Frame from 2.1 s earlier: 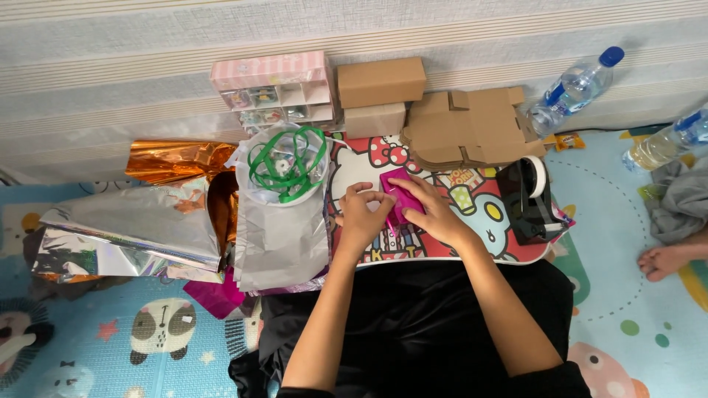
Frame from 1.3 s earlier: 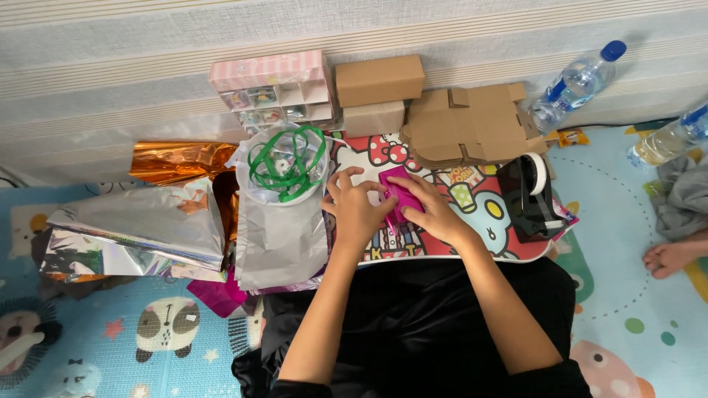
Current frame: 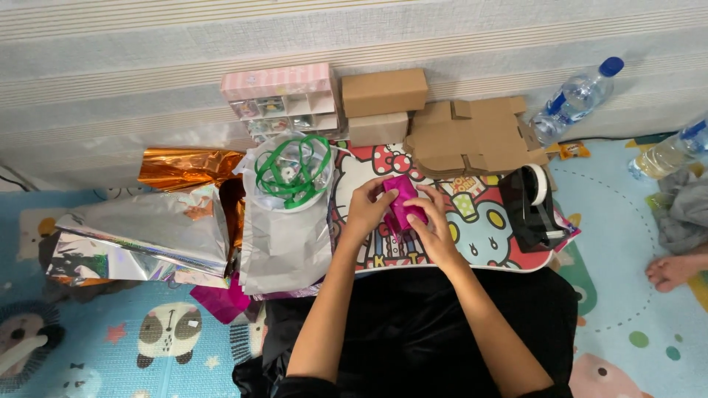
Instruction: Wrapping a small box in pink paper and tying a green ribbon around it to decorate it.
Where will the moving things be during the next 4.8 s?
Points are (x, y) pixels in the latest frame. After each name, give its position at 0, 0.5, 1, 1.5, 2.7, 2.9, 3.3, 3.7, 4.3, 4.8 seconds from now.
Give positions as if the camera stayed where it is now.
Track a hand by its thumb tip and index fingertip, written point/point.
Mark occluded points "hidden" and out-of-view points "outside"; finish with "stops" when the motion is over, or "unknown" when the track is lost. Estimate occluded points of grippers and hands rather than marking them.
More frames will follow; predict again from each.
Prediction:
small box wrapped in pink foil paper: (404, 203) (417, 230) (407, 235) (408, 230) (396, 225) (409, 226) (400, 249) (398, 240) (388, 208) (386, 204)
left hand: (399, 193)/(393, 177) (418, 261)/(409, 207) (388, 265)/(395, 236) (388, 255)/(398, 228) (377, 261)/(368, 230) (400, 269)/(412, 271) (386, 301)/(378, 294) (375, 267)/(380, 245) (373, 232)/(378, 206) (368, 228)/(375, 210)
right hand: (407, 215)/(403, 203) (436, 213)/(449, 198) (425, 272)/(418, 237) (419, 259)/(411, 235) (417, 258)/(439, 232) (394, 263)/(408, 235) (400, 289)/(402, 259) (423, 269)/(410, 243) (405, 235)/(404, 205) (410, 230)/(406, 209)

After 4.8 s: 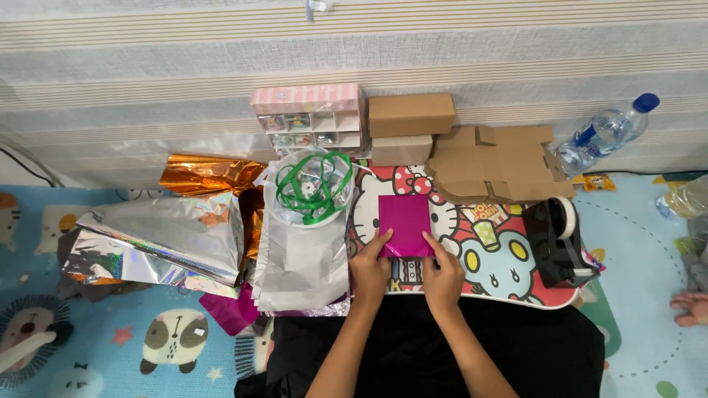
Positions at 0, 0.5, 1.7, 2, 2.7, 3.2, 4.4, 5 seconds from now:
left hand: (384, 248)/(394, 231) (389, 244)/(397, 225) (388, 257)/(386, 237) (386, 258)/(380, 236) (385, 259)/(381, 260) (390, 255)/(386, 245) (383, 257)/(386, 255) (385, 257)/(387, 252)
right hand: (427, 253)/(425, 232) (422, 257)/(422, 236) (424, 259)/(430, 238) (427, 257)/(434, 241) (430, 255)/(432, 255) (425, 257)/(422, 249) stops

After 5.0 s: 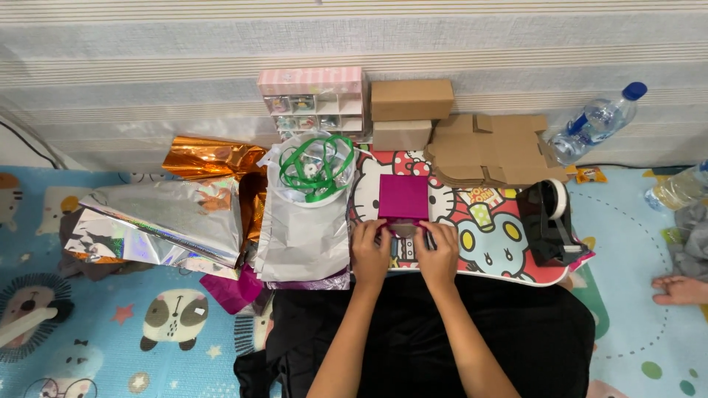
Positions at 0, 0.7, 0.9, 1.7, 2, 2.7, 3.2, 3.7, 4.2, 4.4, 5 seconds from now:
small box wrapped in pink foil paper: (404, 201) (403, 198) (402, 199) (404, 205) (410, 215) (419, 238) (420, 233) stops
left hand: (385, 229)/(387, 224) (381, 228)/(385, 218) (376, 230)/(380, 214) (372, 238)/(377, 218) (379, 232)/(383, 217) (391, 241)/(396, 231) (407, 251)/(403, 226) (403, 241)/(403, 224) (403, 242)/(405, 221) (404, 239)/(406, 217) (401, 238)/(397, 217)
right hand: (421, 228)/(420, 222) (423, 228)/(418, 218) (419, 229)/(418, 217) (431, 238)/(430, 214) (434, 240)/(437, 220) (430, 252)/(443, 229) (434, 246)/(438, 227) (441, 244)/(437, 226) stops

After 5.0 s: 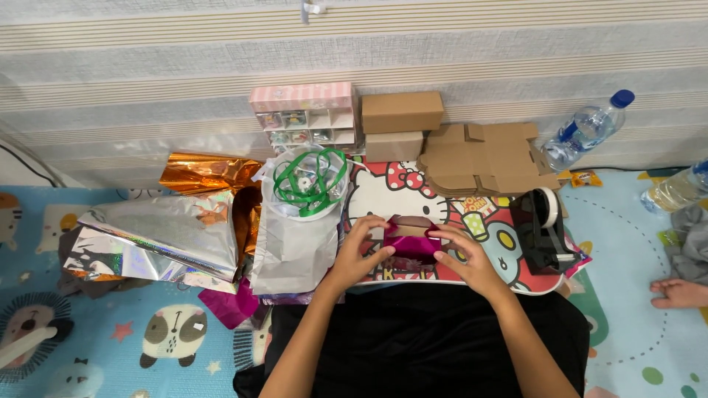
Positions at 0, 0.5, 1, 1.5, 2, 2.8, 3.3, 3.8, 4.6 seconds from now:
small box wrapped in pink foil paper: (413, 241) (414, 243) (413, 242) (410, 234) (408, 232) stops
left hand: (394, 249)/(389, 228) (393, 250)/(388, 246) (392, 243)/(388, 243) (386, 234)/(387, 227) (384, 230)/(383, 226) (381, 234)/(386, 227) (390, 253)/(388, 236) (386, 242)/(387, 236) (385, 232)/(385, 232)
right hand: (434, 254)/(431, 231) (436, 255)/(438, 247) (435, 249)/(432, 245) (433, 237)/(431, 235) (430, 235)/(430, 226) (429, 240)/(426, 235) (422, 247)/(421, 245) (422, 246)/(420, 242) (417, 237)/(418, 235)

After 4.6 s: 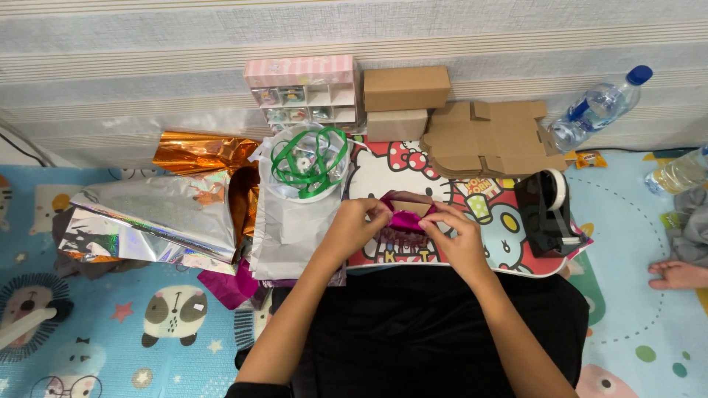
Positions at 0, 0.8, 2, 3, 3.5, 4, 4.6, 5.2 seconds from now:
left hand: (388, 217)/(388, 216) (391, 215)/(390, 213) (390, 216)/(393, 207) (392, 215)/(380, 196) (392, 213)/(395, 200) (391, 213)/(391, 205) (392, 214)/(391, 207) (394, 215)/(402, 202)
right hand: (421, 222)/(423, 220) (420, 218)/(425, 206) (422, 224)/(422, 214) (421, 220)/(434, 201) (422, 218)/(426, 204) (424, 216)/(427, 208) (426, 216)/(428, 208) (425, 217)/(422, 207)

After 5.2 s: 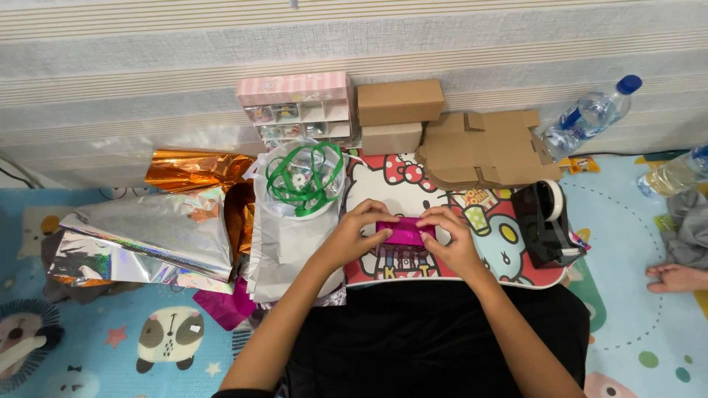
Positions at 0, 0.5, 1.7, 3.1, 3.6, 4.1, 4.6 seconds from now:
small box wrapped in pink foil paper: (406, 233) (405, 232) (424, 240) (432, 242) stops
left hand: (390, 234)/(397, 221) (388, 235)/(390, 230) (408, 229)/(414, 223) (561, 240)/(551, 251) (571, 248)/(560, 256) (583, 260)/(566, 262) (575, 272)/(574, 284)
right hand: (421, 234)/(417, 224) (421, 233)/(419, 231) (427, 259)/(425, 227) (432, 260)/(430, 227) stops

